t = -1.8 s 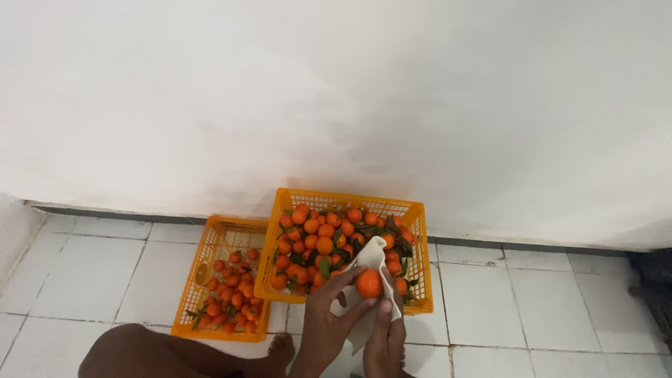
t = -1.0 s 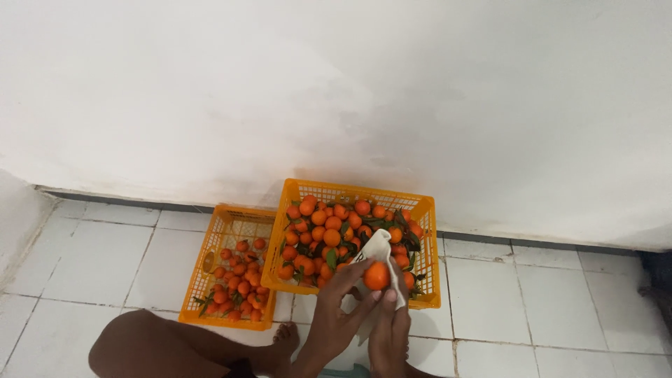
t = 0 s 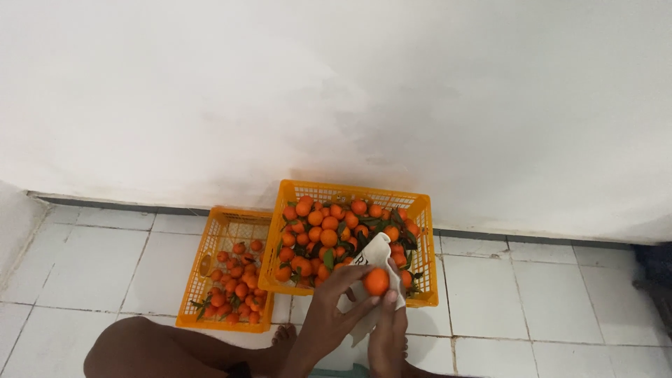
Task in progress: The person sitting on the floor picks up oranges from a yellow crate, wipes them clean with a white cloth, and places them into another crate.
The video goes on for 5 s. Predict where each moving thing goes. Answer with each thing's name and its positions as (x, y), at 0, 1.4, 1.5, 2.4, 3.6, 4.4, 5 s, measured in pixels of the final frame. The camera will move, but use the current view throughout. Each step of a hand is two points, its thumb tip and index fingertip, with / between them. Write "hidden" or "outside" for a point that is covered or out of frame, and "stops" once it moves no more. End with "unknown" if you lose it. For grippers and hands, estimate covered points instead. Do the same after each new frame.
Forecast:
white printed cloth: (378, 259) (377, 255) (374, 258) (380, 262) (377, 256) (378, 259) (364, 263)
left hand: (377, 303)/(375, 271) (376, 307)/(377, 271) (379, 307)/(373, 269) (385, 307)/(378, 267) (377, 298)/(374, 262) (380, 309)/(377, 271) (384, 309)/(388, 276)
right hand: (393, 292)/(387, 264) (386, 291)/(381, 265) (393, 286)/(381, 261) (410, 284)/(391, 288) (390, 292)/(387, 267) (397, 285)/(389, 257) (402, 285)/(378, 273)

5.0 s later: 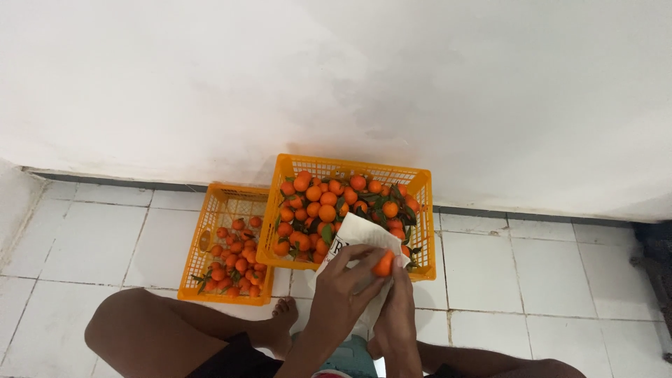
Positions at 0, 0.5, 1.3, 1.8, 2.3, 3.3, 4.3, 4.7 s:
small orange: (383, 264) (367, 246) (362, 256) (362, 265) (369, 263) (386, 270) (372, 259) (369, 267)
white printed cloth: (363, 242) (376, 238) (368, 236) (367, 234) (372, 235) (385, 244) (381, 235) (369, 235)
left hand: (384, 287)/(388, 253) (374, 269)/(363, 232) (366, 276)/(361, 241) (369, 286)/(362, 249) (375, 286)/(368, 248) (391, 293)/(387, 258) (379, 281)/(366, 246) (376, 284)/(368, 257)
right hand: (402, 263)/(378, 252) (375, 271)/(367, 252) (379, 274)/(377, 246) (371, 276)/(368, 243) (389, 265)/(375, 253) (413, 261)/(384, 252) (393, 279)/(388, 251) (376, 274)/(372, 243)

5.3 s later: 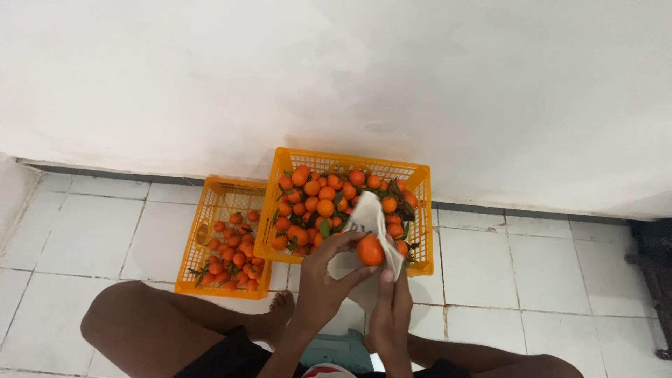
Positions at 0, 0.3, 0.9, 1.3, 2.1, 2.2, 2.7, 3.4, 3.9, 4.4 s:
small orange: (370, 250) (380, 264) (380, 262) (381, 255) (389, 266) (387, 260) (381, 266) (374, 252) (373, 252) (368, 255)
white printed cloth: (373, 225) (380, 223) (372, 227) (384, 220) (387, 230) (381, 228) (382, 228) (375, 224) (371, 223) (363, 226)
left hand: (372, 275)/(363, 237) (384, 289)/(384, 250) (383, 288)/(372, 255) (383, 279)/(381, 238) (389, 290)/(381, 248) (390, 285)/(387, 244) (384, 289)/(382, 262) (379, 278)/(365, 240) (379, 278)/(368, 237) (371, 281)/(361, 242)
right hand: (388, 274)/(385, 247) (393, 261)/(383, 233) (402, 257)/(381, 243) (396, 255)/(386, 230) (408, 262)/(394, 242) (408, 257)/(387, 257) (383, 268)/(382, 238) (393, 270)/(391, 242) (395, 265)/(384, 244) (390, 260)/(372, 247)

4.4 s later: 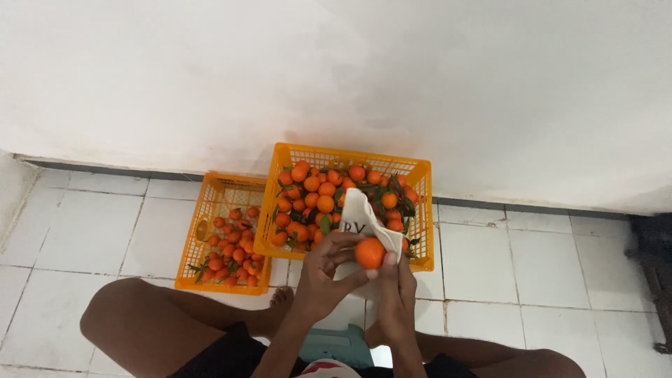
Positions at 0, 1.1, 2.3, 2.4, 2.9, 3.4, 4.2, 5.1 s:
white printed cloth: (364, 223) (364, 220) (376, 226) (375, 235) (374, 231) (380, 235) (364, 242) (360, 243)
left hand: (373, 279)/(362, 240) (369, 269)/(358, 230) (376, 273)/(363, 236) (370, 276)/(358, 233) (371, 273)/(355, 232) (378, 273)/(369, 240) (377, 272)/(369, 241) (374, 264)/(364, 234)
right hand: (392, 258)/(374, 244) (386, 261)/(376, 237) (390, 269)/(380, 243) (369, 278)/(370, 245) (368, 273)/(371, 241) (399, 269)/(388, 250) (395, 247)/(369, 238) (385, 252)/(361, 243)

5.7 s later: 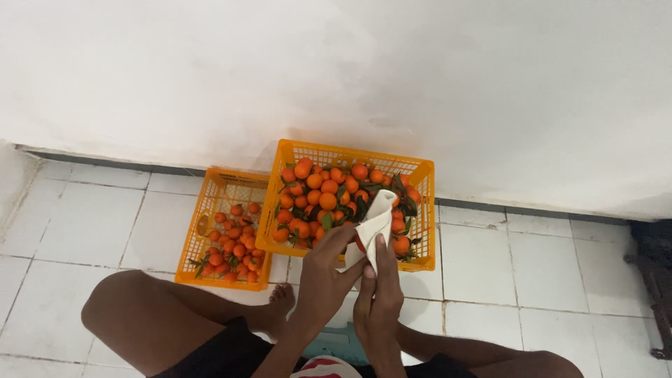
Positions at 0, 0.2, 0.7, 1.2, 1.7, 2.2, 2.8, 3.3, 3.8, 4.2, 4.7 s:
small orange: (361, 243) (374, 248) (374, 243) (365, 245) (362, 246) (358, 247) (357, 246) (362, 247) (361, 247) (358, 257) (361, 255)
white printed cloth: (376, 223) (378, 215) (376, 214) (368, 214) (366, 213) (367, 217) (363, 214) (367, 216) (361, 210) (367, 218) (360, 217)
left hand: (368, 263)/(358, 230) (377, 271)/(375, 236) (379, 264)/(376, 229) (371, 264)/(366, 230) (368, 266)/(362, 231) (366, 266)/(358, 228) (366, 264)/(355, 226) (370, 268)/(356, 228) (367, 267)/(361, 232) (363, 278)/(360, 235) (364, 278)/(360, 238)
right hand: (369, 270)/(378, 240) (388, 249)/(382, 221) (391, 248)/(384, 220) (378, 250)/(374, 221) (377, 249)/(373, 221) (369, 257)/(368, 227) (371, 249)/(363, 223) (382, 252)/(374, 221) (378, 248)/(369, 223) (367, 261)/(364, 228) (361, 254)/(360, 221)

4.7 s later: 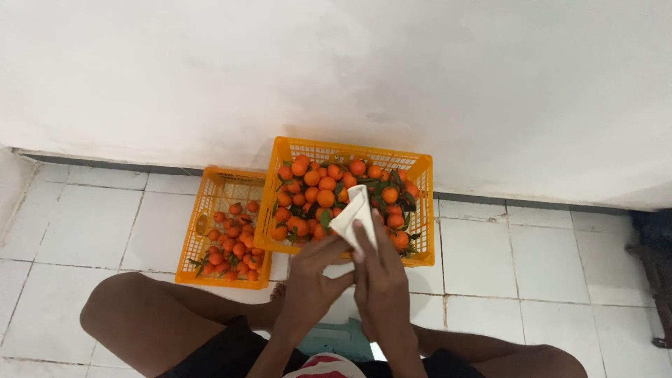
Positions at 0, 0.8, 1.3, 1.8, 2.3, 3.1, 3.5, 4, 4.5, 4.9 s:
small orange: (357, 255) (361, 252) (358, 248) (356, 244) (360, 245) (371, 257) (377, 255) (376, 251) (368, 244) (350, 236)
white printed cloth: (355, 217) (364, 221) (352, 228) (358, 228) (355, 230) (363, 241) (367, 238) (367, 234) (359, 243) (364, 225)
left hand: (361, 278)/(356, 238) (372, 269)/(359, 234) (352, 265)/(340, 225) (360, 268)/(349, 230) (366, 268)/(355, 231) (374, 278)/(368, 246) (379, 275)/(374, 245) (382, 270)/(373, 240) (372, 264)/(361, 230) (361, 253)/(347, 226)
right hand: (357, 254)/(355, 221) (371, 264)/(369, 233) (356, 271)/(355, 239) (377, 258)/(357, 254) (386, 249)/(378, 239) (394, 238)/(368, 231) (395, 237)/(370, 230) (397, 236)/(374, 228) (386, 248)/(359, 238) (366, 264)/(366, 235)

